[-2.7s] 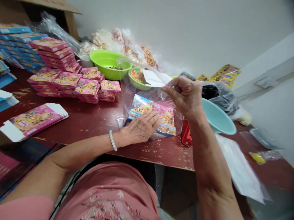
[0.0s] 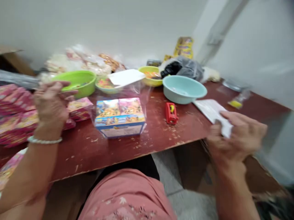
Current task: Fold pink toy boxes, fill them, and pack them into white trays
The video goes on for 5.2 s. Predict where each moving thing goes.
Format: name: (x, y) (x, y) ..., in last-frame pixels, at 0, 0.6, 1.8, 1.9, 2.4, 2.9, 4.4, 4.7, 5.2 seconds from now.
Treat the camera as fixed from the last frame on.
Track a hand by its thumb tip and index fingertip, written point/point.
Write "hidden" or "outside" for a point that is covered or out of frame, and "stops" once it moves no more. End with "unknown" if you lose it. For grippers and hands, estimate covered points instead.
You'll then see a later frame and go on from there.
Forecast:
clear plastic wrapping bag: (122, 107) (116, 103) (123, 108) (126, 109) (122, 111) (118, 112) (120, 112) (121, 112) (123, 111)
left hand: (65, 80)/(65, 82) (77, 130)/(60, 112) (97, 115)/(92, 105) (90, 109)/(74, 90) (106, 94)/(112, 89) (68, 120)/(70, 119) (119, 121)/(116, 108) (121, 122)/(116, 107) (117, 122)/(118, 109)
right hand: (209, 119)/(214, 106) (114, 73)/(112, 69) (113, 123)/(114, 122) (114, 123)/(113, 122) (116, 122)/(114, 122) (117, 122)/(113, 122) (141, 125)/(151, 120) (141, 124)/(148, 128) (141, 118)/(145, 119)

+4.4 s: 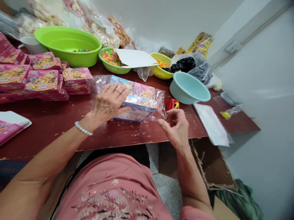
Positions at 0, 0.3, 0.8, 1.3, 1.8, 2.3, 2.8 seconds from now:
blue and pink toy display box: (132, 99) (133, 98) (133, 98) (135, 97) (126, 96) (125, 96) (123, 108)
clear plastic wrapping bag: (130, 97) (130, 97) (130, 96) (131, 94) (120, 94) (120, 94) (118, 108)
left hand: (129, 107)/(130, 91) (132, 108)/(130, 90) (127, 106)/(131, 92) (126, 105)/(131, 93) (110, 101)/(100, 81) (109, 91)/(108, 93) (118, 66)/(119, 80)
right hand: (159, 117)/(168, 114) (156, 115)/(159, 121) (151, 108)/(153, 111) unknown

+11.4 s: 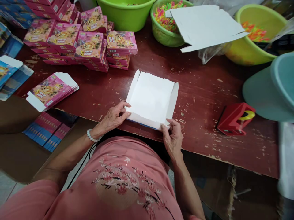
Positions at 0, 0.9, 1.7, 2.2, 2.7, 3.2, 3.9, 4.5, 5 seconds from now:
white cardboard folding tray: (152, 101) (150, 102) (140, 108) (144, 105) (150, 103) (146, 101) (145, 104) (146, 104) (146, 102)
left hand: (129, 113)/(130, 107) (136, 124)/(137, 127) (145, 137)/(147, 137) (133, 126)/(135, 127) (127, 122)/(134, 124) (125, 114)/(125, 116) (126, 117)/(125, 119) (133, 121)/(135, 120) (130, 118)/(133, 121)
right hand: (163, 125)/(167, 120) (158, 130)/(155, 131) (165, 124)/(160, 113) (148, 141)/(152, 122) (146, 124)/(145, 123) (174, 128)/(170, 126) (158, 130)/(155, 128) (155, 121)/(156, 123) (150, 123)/(148, 123)

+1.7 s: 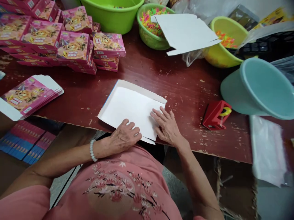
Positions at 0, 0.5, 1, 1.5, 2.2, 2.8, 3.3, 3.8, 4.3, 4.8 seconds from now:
white cardboard folding tray: (132, 110) (135, 107) (141, 105) (137, 103) (136, 106) (138, 106) (137, 103) (142, 102) (133, 105) (137, 108)
left hand: (138, 139)/(140, 138) (125, 128)/(127, 130) (119, 125)/(126, 126) (117, 117)/(117, 119) (118, 120)/(117, 122) (126, 124)/(127, 122) (122, 121)/(125, 123) (125, 123)/(128, 120) (113, 96)/(115, 90) (117, 94)/(122, 89)
right hand: (156, 124)/(151, 113) (142, 143)/(144, 124) (139, 125)/(137, 125) (165, 128)/(162, 126) (150, 131)/(148, 130) (147, 122)/(148, 124) (142, 124)/(140, 125) (146, 121)/(143, 123) (149, 123)/(146, 124) (152, 120)/(150, 121)

